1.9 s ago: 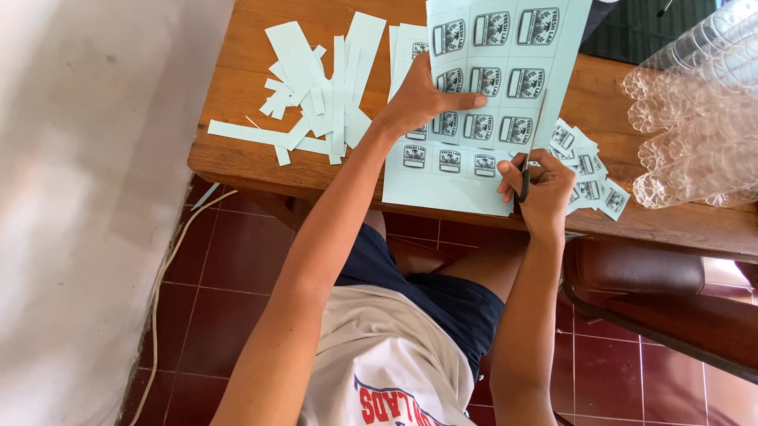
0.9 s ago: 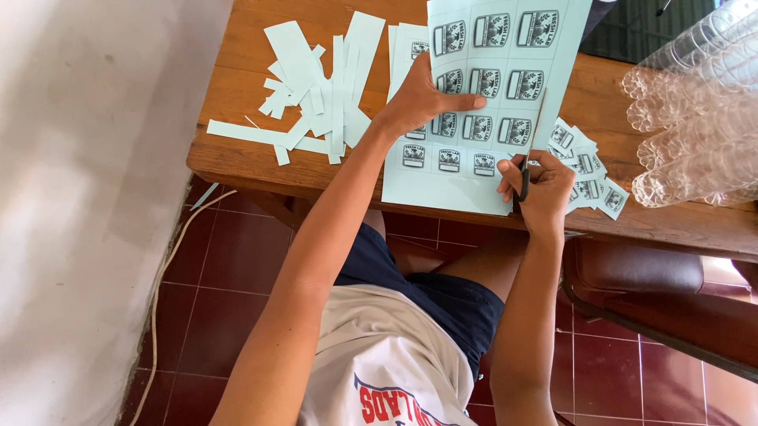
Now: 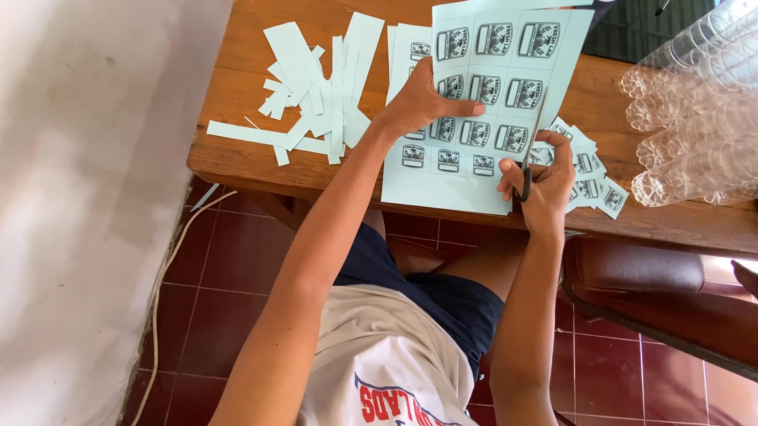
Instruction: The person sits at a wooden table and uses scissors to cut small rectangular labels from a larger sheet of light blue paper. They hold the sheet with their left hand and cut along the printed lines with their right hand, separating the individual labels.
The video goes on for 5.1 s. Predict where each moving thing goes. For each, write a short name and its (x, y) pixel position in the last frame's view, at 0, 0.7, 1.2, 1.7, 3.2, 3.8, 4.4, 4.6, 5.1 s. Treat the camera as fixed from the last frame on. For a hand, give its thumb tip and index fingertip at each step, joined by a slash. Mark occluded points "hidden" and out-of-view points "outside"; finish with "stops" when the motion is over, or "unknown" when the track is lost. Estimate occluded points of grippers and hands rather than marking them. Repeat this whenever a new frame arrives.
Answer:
light blue printed label sheet: (502, 77) (505, 78) (504, 78) (505, 78) (314, 80) (289, 87) (271, 86) stops
black-handled scissors: (528, 157) (531, 157) (531, 157) (531, 158) (387, 131) (371, 109) (350, 105) stops
left hand: (482, 108)/(455, 65) (482, 111)/(458, 66) (481, 112)/(456, 67) (477, 82)/(474, 60) (254, 71)/(270, 61) (237, 88)/(236, 64) (216, 83)/(214, 65) stops
right hand: (503, 159)/(532, 142) (504, 158)/(528, 158) (503, 158)/(529, 158) (505, 157)/(530, 158) (360, 145)/(390, 140) (354, 127)/(373, 110) (331, 122)/(348, 111) stops

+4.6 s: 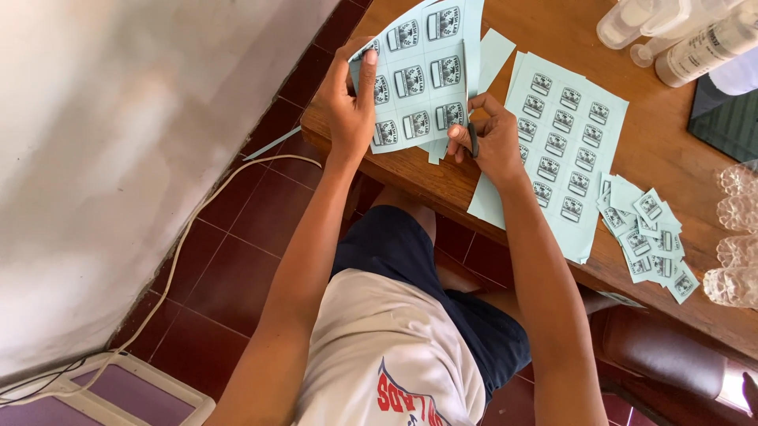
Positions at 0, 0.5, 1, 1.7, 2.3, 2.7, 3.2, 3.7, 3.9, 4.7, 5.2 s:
light blue printed label sheet: (416, 78) (416, 79) (419, 83) (422, 86) (422, 85) (424, 92) (425, 95) (427, 97) stops
black-handled scissors: (468, 116) (469, 117) (473, 116) (474, 114) (473, 111) (476, 110) (480, 106) (480, 103) stops
left hand: (371, 59)/(376, 45) (371, 59)/(372, 39) (379, 59)/(381, 41) (384, 62)/(387, 47) (385, 63)/(388, 51) (390, 65)/(393, 60) (392, 68)/(391, 80) (395, 70)/(396, 74) (395, 70)/(398, 69) (401, 75)/(395, 85) (405, 76)/(400, 82)
right hand: (446, 126)/(461, 120) (447, 128)/(463, 122) (448, 126)/(468, 119) (453, 122)/(470, 118) (450, 123)/(468, 117) (456, 120)/(472, 118) (459, 118)/(475, 118) (461, 118)/(475, 113) (458, 117)/(475, 114) (461, 116)/(477, 114) (464, 111)/(473, 111)

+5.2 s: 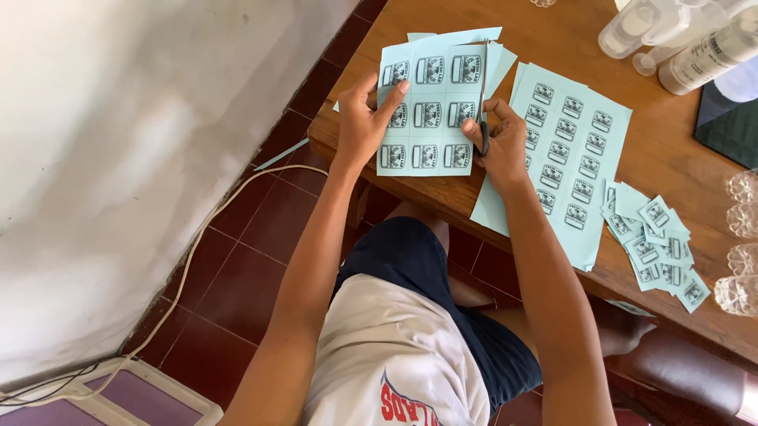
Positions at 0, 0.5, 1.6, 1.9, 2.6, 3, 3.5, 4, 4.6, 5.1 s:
light blue printed label sheet: (431, 111) (426, 108) (422, 110) (423, 111) (424, 131) (432, 142) (555, 66) (494, 59) (522, 59) (531, 70)
black-handled scissors: (482, 109) (485, 105) (498, 104) (531, 95) (592, 95) (525, 102) (620, 135) (512, 137) (480, 157) (482, 154)
left hand: (407, 87)/(402, 93) (405, 85)/(405, 77) (388, 79)/(387, 103) (388, 80)/(386, 105) (398, 87)/(414, 98) (473, 121)/(447, 110) (444, 124)/(486, 106) (476, 58)/(488, 64) (498, 64)/(456, 92) (509, 74)/(522, 61)
right hand: (464, 120)/(475, 120) (467, 114)/(475, 118) (473, 117)/(485, 116) (502, 103)/(515, 104) (543, 121)/(574, 91) (480, 129)/(504, 107) (588, 115)/(607, 128) (472, 145)/(486, 145) (447, 171)/(459, 162) (450, 171)/(462, 164)

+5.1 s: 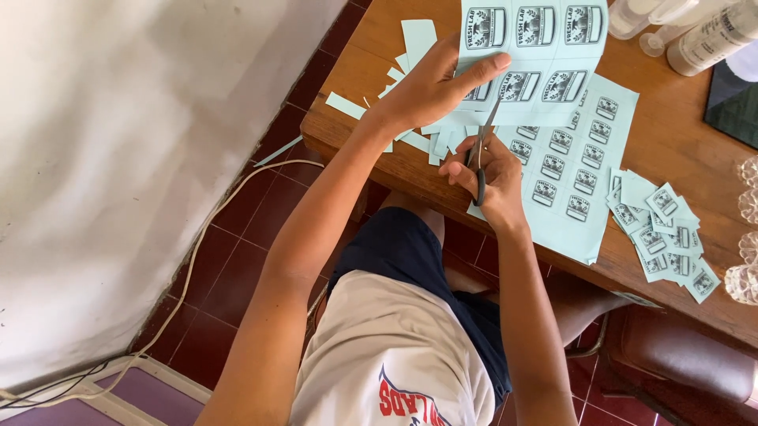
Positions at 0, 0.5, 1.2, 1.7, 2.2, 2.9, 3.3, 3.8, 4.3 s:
light blue printed label sheet: (529, 54) (528, 53) (526, 51) (528, 49) (527, 48) (526, 38) (529, 49) stops
left hand: (506, 59)/(520, 45) (506, 64)/(461, 84) (505, 56)/(495, 76) (510, 54)/(462, 72) (508, 49)/(459, 74) (505, 41)/(461, 72) (508, 54)/(452, 76) stops

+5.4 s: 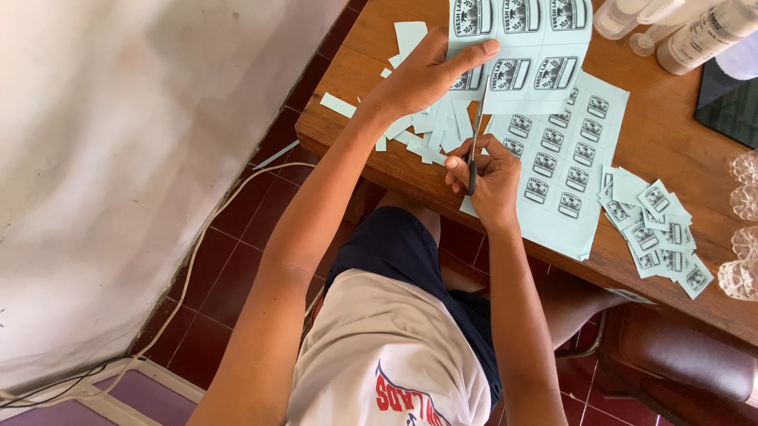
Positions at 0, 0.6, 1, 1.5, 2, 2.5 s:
light blue printed label sheet: (518, 45) (517, 42) (499, 15) (468, 23) (442, 25) (412, 17)
black-handled scissors: (475, 135) (474, 138) (483, 150) (548, 113) (545, 87) (518, 77)
left hand: (496, 47)/(447, 69) (496, 45)/(451, 65) (465, 6)/(444, 44) (466, 45)/(429, 89) (439, 49)/(429, 90) (421, 47)/(406, 90)
right hand: (445, 158)/(461, 161) (447, 158)/(459, 159) (450, 162)/(465, 154) (495, 114)/(521, 109) (490, 80)/(517, 87) (465, 87)/(494, 79)

